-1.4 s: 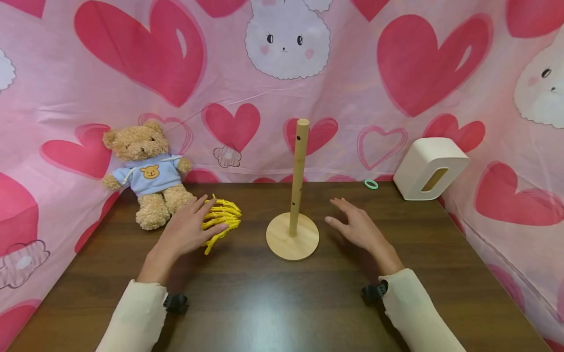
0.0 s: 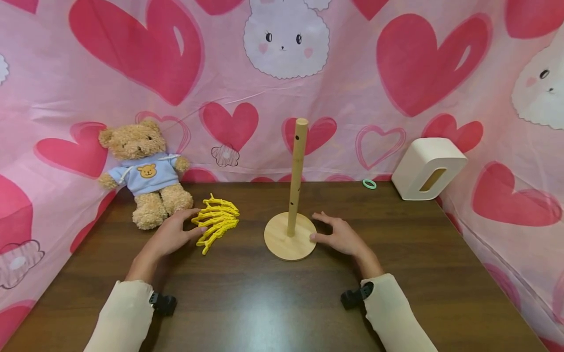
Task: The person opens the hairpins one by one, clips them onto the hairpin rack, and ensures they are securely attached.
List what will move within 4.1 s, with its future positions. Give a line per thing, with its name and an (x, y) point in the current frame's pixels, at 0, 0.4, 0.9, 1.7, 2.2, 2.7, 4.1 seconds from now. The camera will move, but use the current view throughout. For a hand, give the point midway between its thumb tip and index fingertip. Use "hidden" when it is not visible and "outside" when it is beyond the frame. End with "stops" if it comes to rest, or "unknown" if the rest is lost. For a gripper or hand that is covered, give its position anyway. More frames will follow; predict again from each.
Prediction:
yellow alligator hair clip: (218, 215) (218, 215) (218, 215) (218, 215) (219, 215) (219, 214) (233, 200)
left hand: (200, 220) (201, 222) (196, 221) (192, 218) (196, 222) (197, 216) (214, 201)

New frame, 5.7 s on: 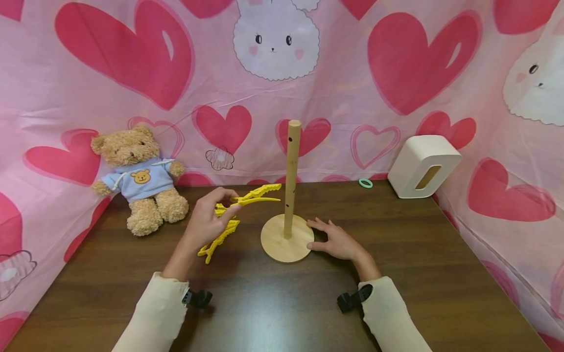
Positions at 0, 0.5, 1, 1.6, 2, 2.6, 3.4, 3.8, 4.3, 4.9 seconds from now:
yellow alligator hair clip: (257, 195) (267, 195) (279, 193) (284, 194) stops
left hand: (237, 204) (250, 202) (261, 201) (267, 200) (270, 199) (269, 198) (251, 199) (234, 200) (210, 203) (197, 214)

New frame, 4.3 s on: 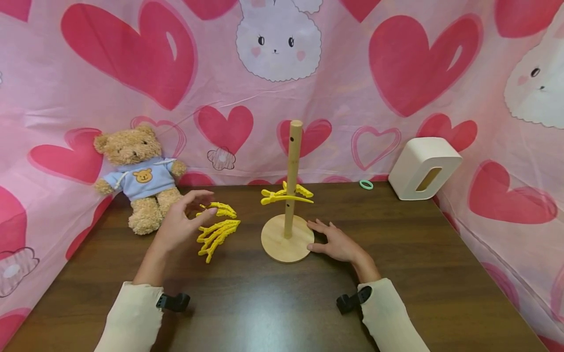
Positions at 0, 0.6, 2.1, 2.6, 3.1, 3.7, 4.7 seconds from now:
yellow alligator hair clip: (219, 226) (219, 226) (219, 226) (220, 223) (221, 223) (217, 212) (227, 204)
left hand: (211, 203) (199, 213) (202, 229) (202, 230) (201, 229) (196, 214) (207, 206)

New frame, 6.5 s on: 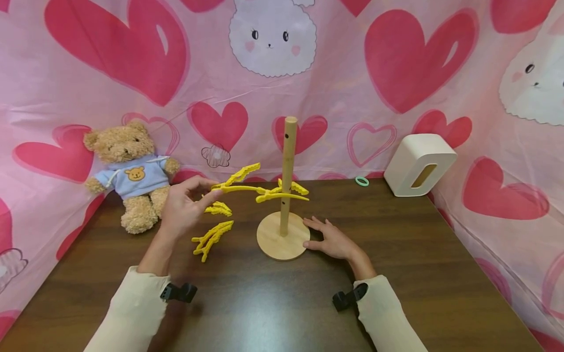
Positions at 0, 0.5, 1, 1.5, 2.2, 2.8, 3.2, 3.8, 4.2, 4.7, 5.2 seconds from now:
yellow alligator hair clip: (237, 181) (257, 183) (271, 184) (279, 184) (282, 187) stops
left hand: (218, 189) (238, 190) (256, 192) (262, 191) (265, 191) (263, 188) (250, 189) (224, 189) (209, 196) (200, 218) (202, 233)

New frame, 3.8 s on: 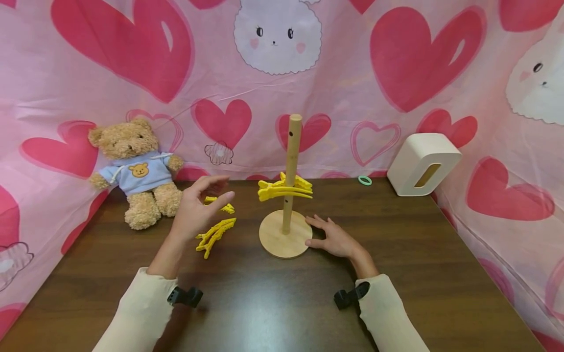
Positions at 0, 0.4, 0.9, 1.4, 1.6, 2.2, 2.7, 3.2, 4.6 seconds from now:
yellow alligator hair clip: (215, 229) (215, 229) (215, 229) (215, 229) (215, 229) (218, 224) (219, 222) (218, 222) (224, 196)
left hand: (228, 186) (213, 193) (204, 215) (205, 231) (206, 234) (201, 229) (198, 230) (198, 229) (202, 199)

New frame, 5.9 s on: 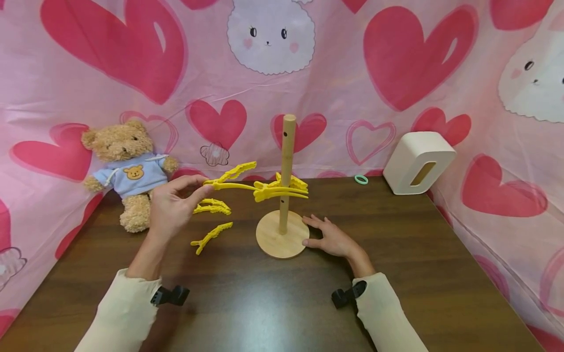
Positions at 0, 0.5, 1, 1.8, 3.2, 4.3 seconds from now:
yellow alligator hair clip: (231, 178) (255, 177) (272, 175) (279, 178) stops
left hand: (208, 184) (233, 184) (253, 183) (261, 183) (233, 186) (202, 212)

